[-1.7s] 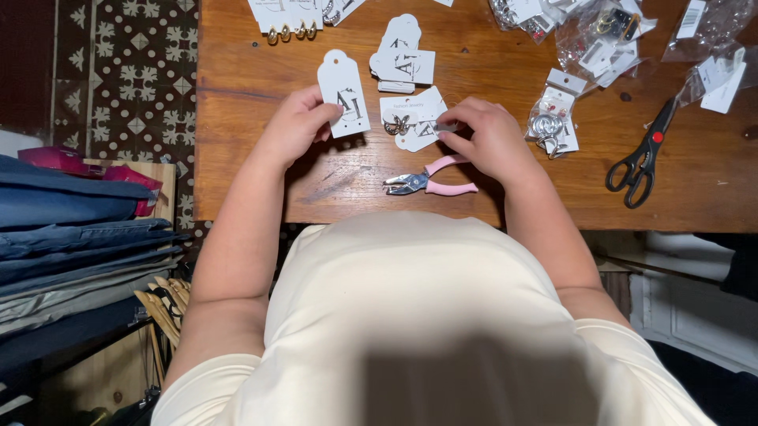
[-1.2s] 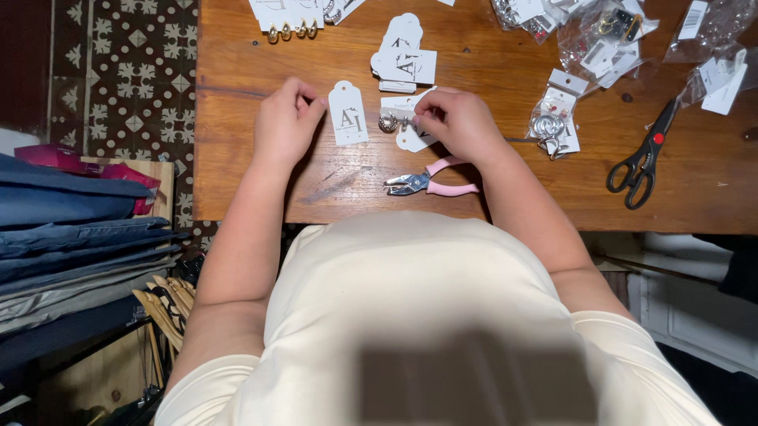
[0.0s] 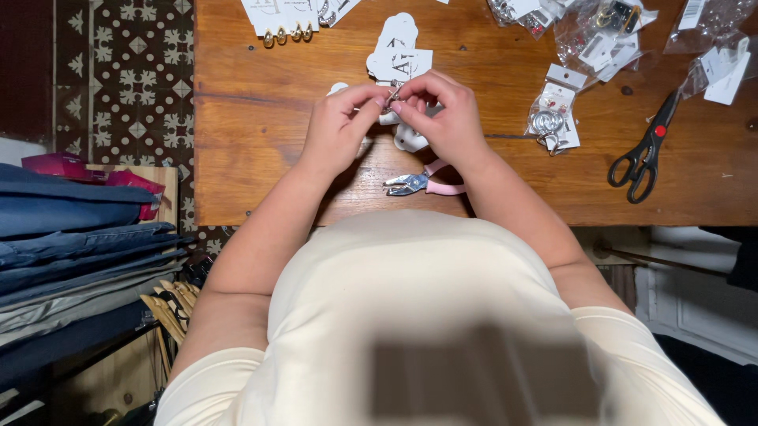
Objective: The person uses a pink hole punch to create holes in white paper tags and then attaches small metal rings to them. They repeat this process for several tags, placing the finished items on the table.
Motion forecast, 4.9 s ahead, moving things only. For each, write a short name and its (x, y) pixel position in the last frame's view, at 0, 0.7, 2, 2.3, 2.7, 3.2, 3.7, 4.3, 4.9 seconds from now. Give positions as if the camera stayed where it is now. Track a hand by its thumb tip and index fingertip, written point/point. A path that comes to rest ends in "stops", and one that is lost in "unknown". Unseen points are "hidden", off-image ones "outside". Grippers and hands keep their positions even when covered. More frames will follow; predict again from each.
white paper logo tag: (340, 91) (340, 91) (349, 115) (359, 102) (351, 113) (364, 107) (388, 78) (378, 81) (382, 83)
silver hoop earring: (388, 99) (410, 103) (420, 110) (401, 125) (396, 121) (406, 120) (405, 120) (395, 125) (391, 132)
silver hoop earring: (394, 92) (406, 100) (403, 106) stops
small white earring card: (396, 90) (416, 96) (427, 97) stops
left hand: (379, 100)/(393, 96) (372, 94)/(372, 97) (352, 132)/(340, 83) (352, 107)/(349, 84) (355, 107)/(352, 91) (370, 96)/(371, 88) (305, 98)/(301, 88) (372, 115)/(374, 110) (383, 123)/(385, 116)
right hand: (393, 104)/(401, 102) (417, 110)/(423, 104) (423, 112)/(420, 104) (402, 132)/(408, 120) (400, 124)/(409, 122) (409, 117)/(406, 112) (406, 112)/(407, 107) (394, 113)/(394, 109) (392, 124)/(392, 113)

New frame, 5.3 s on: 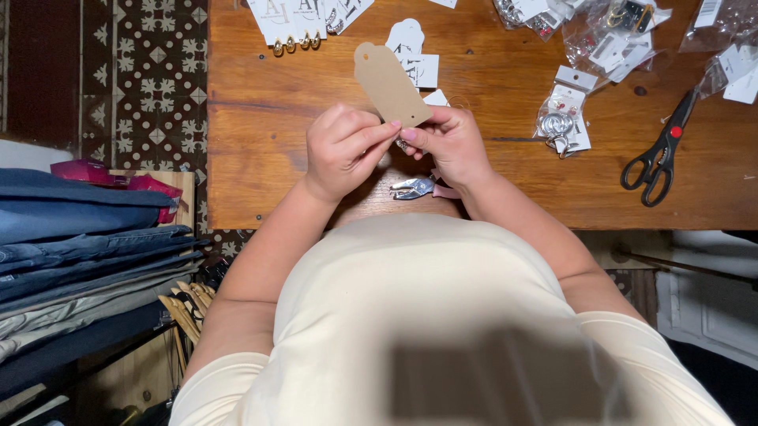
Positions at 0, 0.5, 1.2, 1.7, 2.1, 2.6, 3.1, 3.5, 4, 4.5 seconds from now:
white paper logo tag: (390, 85) (391, 109) (379, 119) (368, 83) (341, 112) (340, 111) (336, 95) stops
silver hoop earring: (403, 142) (402, 134) (396, 128) (393, 125) (359, 143) (362, 134) (378, 152) hidden hidden hidden
silver hoop earring: (408, 108) (408, 108) (408, 108) (408, 108) (408, 108) (418, 114) (409, 122) (402, 128) (409, 126) (382, 110)
small white earring card: (436, 98) (436, 98) (436, 98) (436, 98) (426, 105) (422, 107) (412, 117) (420, 105) (422, 105) (415, 111)
left hand: (393, 128)/(396, 132) (391, 126)/(393, 129) (366, 90)/(377, 123) (365, 93)/(366, 99) (342, 119)/(333, 111) (333, 103)/(303, 71) (408, 126)/(409, 116) (403, 115)/(403, 108) (405, 118)/(409, 112) (377, 102)/(379, 93)
right hand: (403, 133)/(403, 121) (410, 133)/(403, 118) (393, 144)/(382, 143) (399, 140)/(406, 123) (437, 112)/(438, 101) (420, 106)/(418, 105) (412, 122)/(409, 122) (409, 123)/(409, 116) (414, 123)/(417, 115) (428, 116)/(431, 111)

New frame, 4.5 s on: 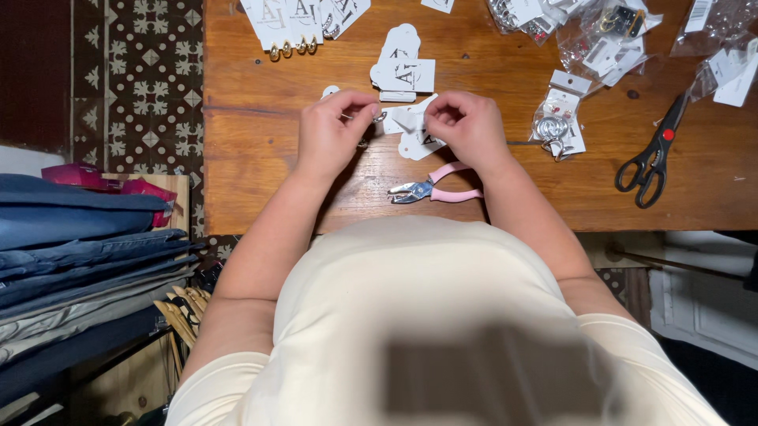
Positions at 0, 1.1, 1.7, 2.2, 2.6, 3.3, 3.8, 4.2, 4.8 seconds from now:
white paper logo tag: (333, 92) (324, 120) (312, 97) (321, 100) (320, 102) (325, 146) (356, 210) (350, 204) (355, 208)
silver hoop earring: hidden (359, 143) (339, 134) (339, 136) (338, 140) (347, 153) (360, 162) (357, 163) hidden
silver hoop earring: (380, 116) (315, 143) (321, 132) (318, 134) (317, 135) (328, 153) (336, 168) (334, 167) (337, 173)
small white earring card: (413, 116) (430, 119) stops
left hand: (375, 108)/(377, 99) (317, 135)/(316, 131) (325, 135)/(324, 127) (321, 138)/(322, 131) (333, 137)/(304, 112) (342, 159)/(330, 143) (335, 177)/(343, 179) (335, 178)/(340, 181) (350, 184)/(340, 191)
right hand: (426, 121)/(428, 116) (339, 121)/(360, 119) (341, 99)/(354, 104) (349, 101)/(361, 106) (349, 107)/(359, 110) (360, 140)/(353, 133) (376, 133)/(377, 128) (369, 128)/(377, 127) (365, 175)/(363, 173)

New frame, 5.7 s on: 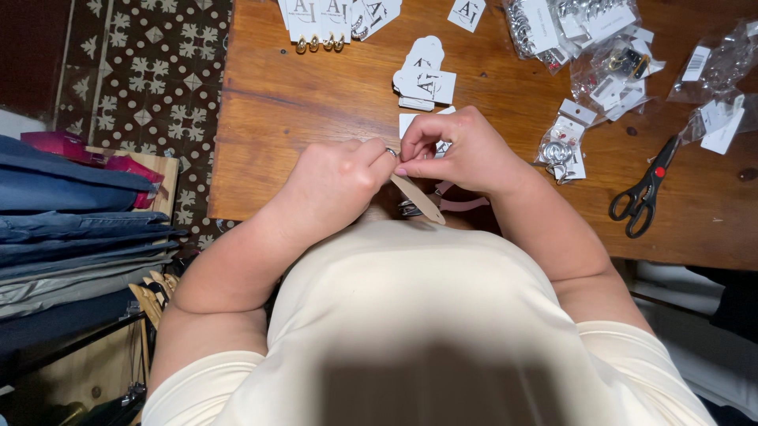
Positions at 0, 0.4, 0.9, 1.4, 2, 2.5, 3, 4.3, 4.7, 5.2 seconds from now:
white paper logo tag: (417, 198) (425, 188) (420, 187) (420, 97) (436, 86) (414, 73) (417, 78) (414, 74) (415, 107) (413, 96)
silver hoop earring: hidden hidden hidden (378, 103) (409, 95) (424, 116) (425, 124) (421, 122) (418, 121) (414, 121)
silver hoop earring: (391, 153) (391, 151) (389, 148) (389, 102) (410, 101) (416, 117) (421, 128) (416, 124) (411, 114) (405, 116)
left hand: (379, 164)/(377, 172) (383, 169)/(378, 171) (379, 170)/(376, 166) (386, 124)/(386, 116) (402, 121)/(412, 113) (409, 123)/(408, 111) (413, 119)/(417, 118) (409, 115)/(412, 116) (408, 117)/(408, 118) (393, 112)/(402, 122)
right hand: (399, 171)/(403, 160) (399, 170)/(407, 155) (400, 166)/(402, 153) (434, 130)/(444, 117) (423, 116)/(423, 110) (436, 114)/(429, 107) (434, 118)/(434, 112) (445, 112)/(438, 105) (429, 120)/(429, 107) (425, 126)/(426, 117)

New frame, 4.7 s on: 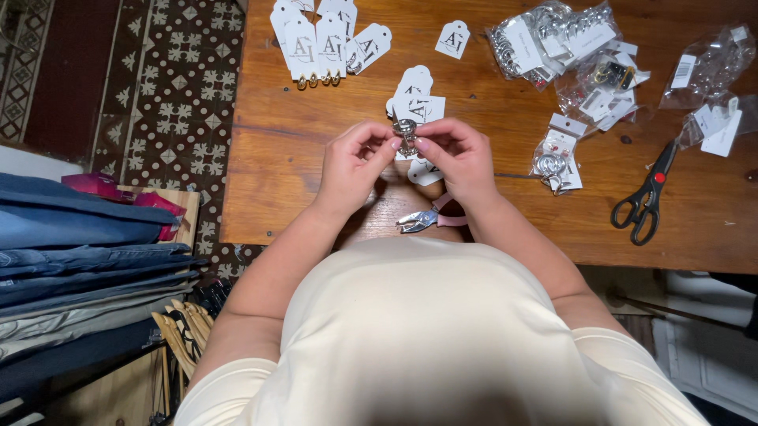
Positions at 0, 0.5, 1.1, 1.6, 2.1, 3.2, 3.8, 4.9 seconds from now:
white paper logo tag: (404, 130) (400, 121) (405, 92) (407, 92) (369, 59) (328, 50) stops
silver hoop earring: (409, 143) (404, 143) (415, 134) (413, 130) (387, 101) (348, 80) stops
silver hoop earring: (402, 137) (395, 140) (399, 135) (400, 127) (375, 102) (340, 81) stops
white paper logo tag: (418, 108) (418, 108) (418, 108) (418, 108) (418, 108) (418, 108) (418, 108) (434, 106)
left hand: (397, 140)/(397, 141) (383, 137)/(394, 145) (386, 110)/(388, 110) (386, 105)/(387, 109) (356, 76)/(356, 86) (311, 55)/(308, 55) (412, 121)/(415, 88) (418, 126)/(417, 92)
right hand: (418, 142)/(418, 129) (413, 147)/(413, 139) (419, 138)/(417, 138) (434, 114)/(438, 94) (435, 106)/(436, 94) (465, 132)/(465, 122) (449, 125)/(458, 96) (432, 125)/(441, 79)

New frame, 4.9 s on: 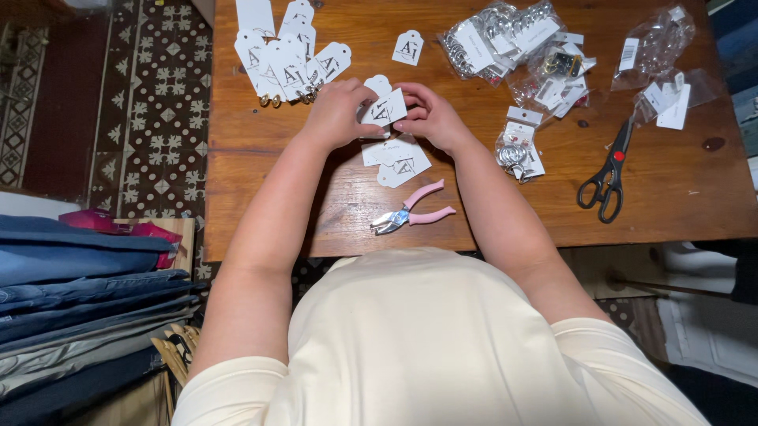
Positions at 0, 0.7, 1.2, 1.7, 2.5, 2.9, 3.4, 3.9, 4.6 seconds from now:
pink hole punch: (409, 213) (409, 213) (409, 213) (409, 213) (428, 175) (406, 170) stops
white paper logo tag: (378, 88) (378, 88) (374, 90) (379, 98) (352, 125) (352, 125) (361, 128) (369, 133) (371, 132)
left hand: (380, 131)/(375, 99) (382, 131)/(377, 106) (374, 113)/(368, 89) (363, 116)/(326, 59) (347, 131)/(350, 139) (345, 133)/(348, 144) (352, 135)/(354, 148) (359, 139)/(359, 153) (362, 139)/(364, 155)
right hand: (391, 128)/(395, 85) (397, 121)/(396, 89) (397, 118)/(398, 86) (395, 112)/(401, 110) (433, 198)/(419, 178) (409, 191)/(397, 182) (408, 187)/(400, 183) (408, 181)/(399, 185) (407, 180)/(400, 185)

